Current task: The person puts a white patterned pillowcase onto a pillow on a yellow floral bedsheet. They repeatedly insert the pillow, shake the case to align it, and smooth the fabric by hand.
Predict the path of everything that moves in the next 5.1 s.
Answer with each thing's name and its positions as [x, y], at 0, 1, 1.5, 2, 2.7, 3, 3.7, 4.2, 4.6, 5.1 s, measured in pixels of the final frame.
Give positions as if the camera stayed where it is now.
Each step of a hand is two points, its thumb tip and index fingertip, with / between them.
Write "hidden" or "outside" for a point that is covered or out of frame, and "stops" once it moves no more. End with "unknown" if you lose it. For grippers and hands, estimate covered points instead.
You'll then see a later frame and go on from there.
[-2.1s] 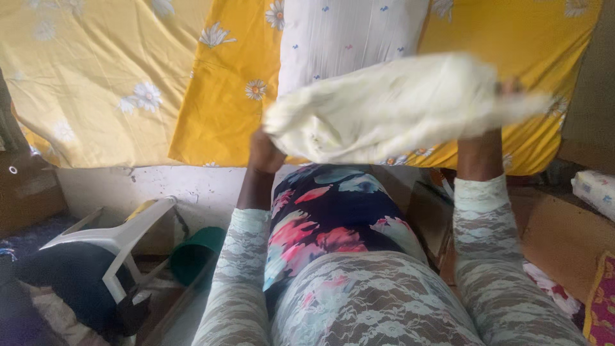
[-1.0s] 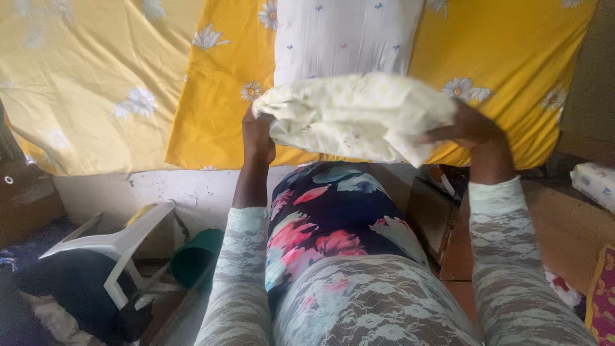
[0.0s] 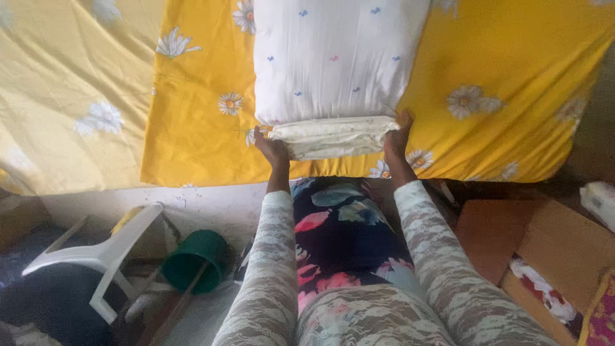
white and pale yellow patterned pillowcase: [332, 136] [365, 60] [336, 13] [307, 29] outside outside outside outside outside [332, 8]
white pillow with small blue and pink motifs: [336, 50] [355, 14] outside outside outside outside outside outside outside outside
left hand: [273, 140]/[256, 125] [268, 64]/[280, 49] [217, 3]/outside [196, 8]/[211, 2] [208, 74]/[213, 50] [211, 37]/[218, 5] [257, 28]/outside [260, 20]/outside outside [250, 15]/outside
right hand: [393, 131]/[407, 106] [467, 21]/[447, 11] outside outside outside outside outside outside outside [415, 42]/outside

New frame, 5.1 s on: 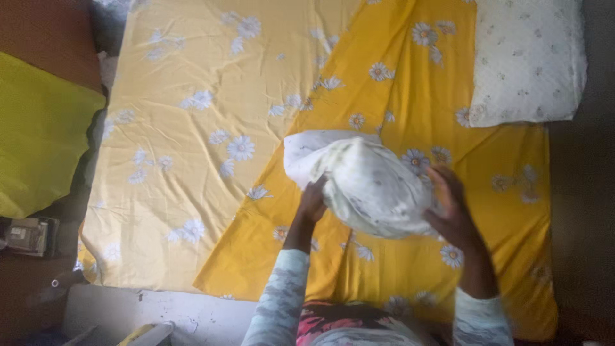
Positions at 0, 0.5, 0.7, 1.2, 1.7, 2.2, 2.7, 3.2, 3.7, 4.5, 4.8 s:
white and pale yellow patterned pillowcase: [375, 187] [384, 197] [386, 189] [379, 168] [304, 130] [284, 114] [296, 162] [313, 134] [385, 111] [397, 189] [401, 191]
white pillow with small blue and pink motifs: [341, 173] [348, 164] [356, 164] [345, 165] [308, 144] [298, 142] [329, 157] [335, 158] [357, 119] [366, 185] [363, 185]
left hand: [327, 180]/[334, 171] [337, 165]/[347, 164] [312, 146]/[324, 148] [292, 155]/[302, 152] [319, 181]/[330, 175] [323, 165]/[331, 157] [403, 190]/[403, 181] [419, 214]/[419, 215] [317, 205]/[323, 201] [321, 187]/[324, 190] [343, 217]/[344, 210]
right hand: [420, 213]/[432, 172] [374, 204]/[390, 176] [397, 217]/[412, 191] [426, 149]/[455, 125] [338, 147]/[348, 101] [325, 135]/[345, 103] [313, 142]/[328, 108] [334, 108]/[359, 96] [446, 130]/[457, 101] [454, 191]/[452, 179] [429, 182]/[441, 160]

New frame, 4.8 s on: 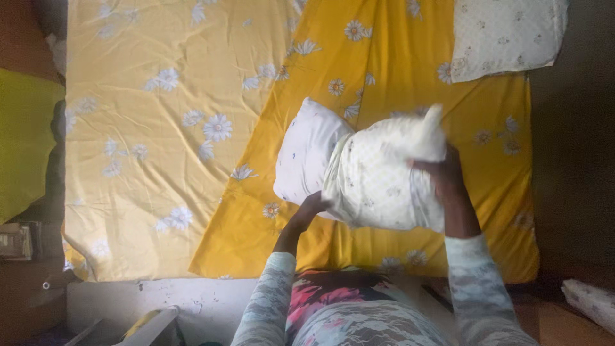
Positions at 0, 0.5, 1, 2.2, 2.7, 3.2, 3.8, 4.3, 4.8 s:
white and pale yellow patterned pillowcase: [384, 173] [380, 206] [361, 187] [381, 239] [360, 199] [357, 184] [354, 187] [355, 184] [362, 200]
white pillow with small blue and pink motifs: [346, 168] [344, 178] [324, 171] [321, 189] [332, 165] [309, 166] [305, 168] [310, 171] [320, 189]
left hand: [328, 201]/[328, 194] [308, 134]/[305, 140] [262, 150]/[268, 150] [375, 214]/[380, 212] [318, 136]/[320, 137] [294, 187]/[297, 191] [305, 193]/[311, 193] [294, 154]/[298, 154] [300, 216]/[299, 214]
right hand: [411, 163]/[423, 140] [408, 268]/[404, 252] [423, 228]/[415, 230] [393, 221]/[395, 205] [402, 229]/[395, 216] [385, 210]/[379, 205] [368, 212]/[375, 188] [384, 215]/[379, 206] [383, 217]/[382, 214]

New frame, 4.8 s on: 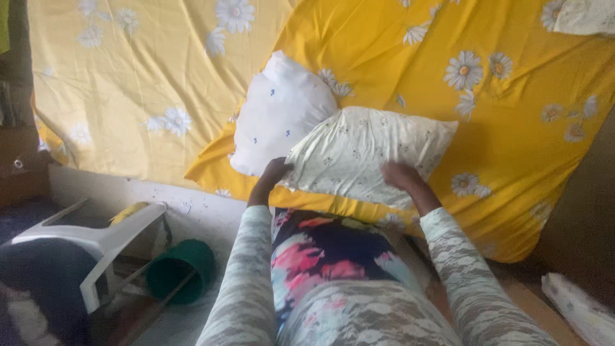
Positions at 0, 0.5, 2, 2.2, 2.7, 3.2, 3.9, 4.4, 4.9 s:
white and pale yellow patterned pillowcase: [367, 156] [370, 161] [404, 168] [404, 146] [369, 144] [373, 173] [373, 188] [365, 168] [371, 182]
white pillow with small blue and pink motifs: [322, 136] [319, 140] [348, 155] [357, 137] [346, 140] [341, 164] [338, 179] [331, 155] [331, 161]
left hand: [295, 164]/[294, 161] [328, 129]/[323, 136] [319, 130]/[305, 135] [305, 118]/[303, 124] [272, 134]/[273, 145] [291, 196]/[290, 199] [326, 156]/[324, 162] [289, 139]/[292, 138] [324, 143]/[313, 150]
right hand: [385, 177]/[385, 174] [362, 142]/[375, 117] [358, 177]/[353, 163] [371, 164]/[364, 152] [363, 174]/[366, 159] [372, 190]/[375, 158] [355, 169]/[356, 152] [367, 173]/[374, 158] [352, 205]/[354, 185]

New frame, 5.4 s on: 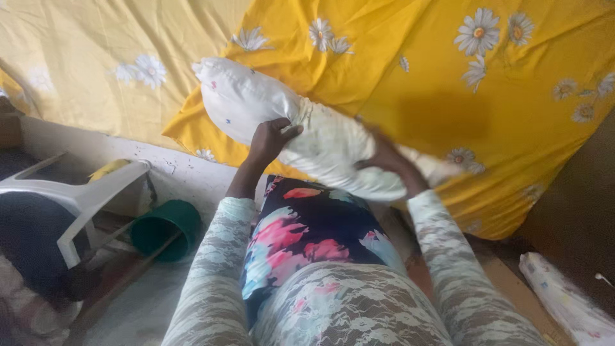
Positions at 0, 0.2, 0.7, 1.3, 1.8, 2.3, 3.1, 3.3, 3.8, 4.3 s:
white and pale yellow patterned pillowcase: [356, 156] [343, 169] [382, 106] [377, 107] [358, 123] [364, 140] [367, 123] [347, 114] [250, 136] [244, 154]
white pillow with small blue and pink motifs: [312, 135] [305, 139] [338, 91] [336, 94] [326, 114] [329, 128] [325, 103] [270, 62] [226, 67] [248, 91]
left hand: [299, 128]/[287, 134] [287, 121]/[281, 122] [310, 116]/[305, 112] [317, 63]/[315, 68] [265, 150]/[262, 150] [298, 84]/[294, 93] [266, 49]/[259, 63] [284, 81]/[269, 87] [343, 162]/[337, 156] [349, 153]/[350, 124]
right hand: [358, 169]/[362, 124] [341, 184]/[351, 150] [375, 142]/[367, 120] [372, 148]/[382, 127] [367, 174]/[356, 159] [337, 98]/[348, 71] [316, 128]/[337, 96] [322, 134]/[347, 93] [341, 127]/[339, 107] [388, 113]/[375, 117]

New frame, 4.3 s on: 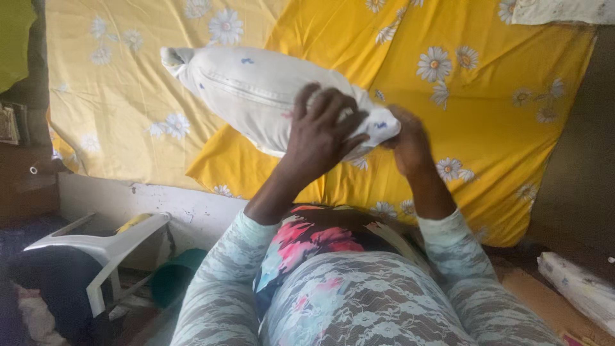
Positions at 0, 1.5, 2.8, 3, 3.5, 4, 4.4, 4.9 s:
white and pale yellow patterned pillowcase: [279, 154] [351, 108] [391, 83] [392, 78] [396, 85] [393, 85] [384, 95] [371, 89]
white pillow with small blue and pink motifs: [279, 101] [435, 114] [396, 114] [395, 113] [395, 116] [393, 121] [382, 121] [375, 111]
left hand: [368, 134]/[365, 108] [396, 175]/[377, 168] [379, 152]/[379, 142] [369, 134]/[361, 127] [383, 130]/[391, 107] [388, 137]/[389, 116] [431, 154]/[451, 119] [409, 146]/[416, 129]
right hand: [397, 109]/[386, 114] [454, 105]/[483, 57] [415, 167]/[429, 144] [420, 164]/[438, 147] [428, 173]/[415, 160] [410, 141]/[402, 132] [389, 144]/[382, 136] [407, 149]/[402, 144]

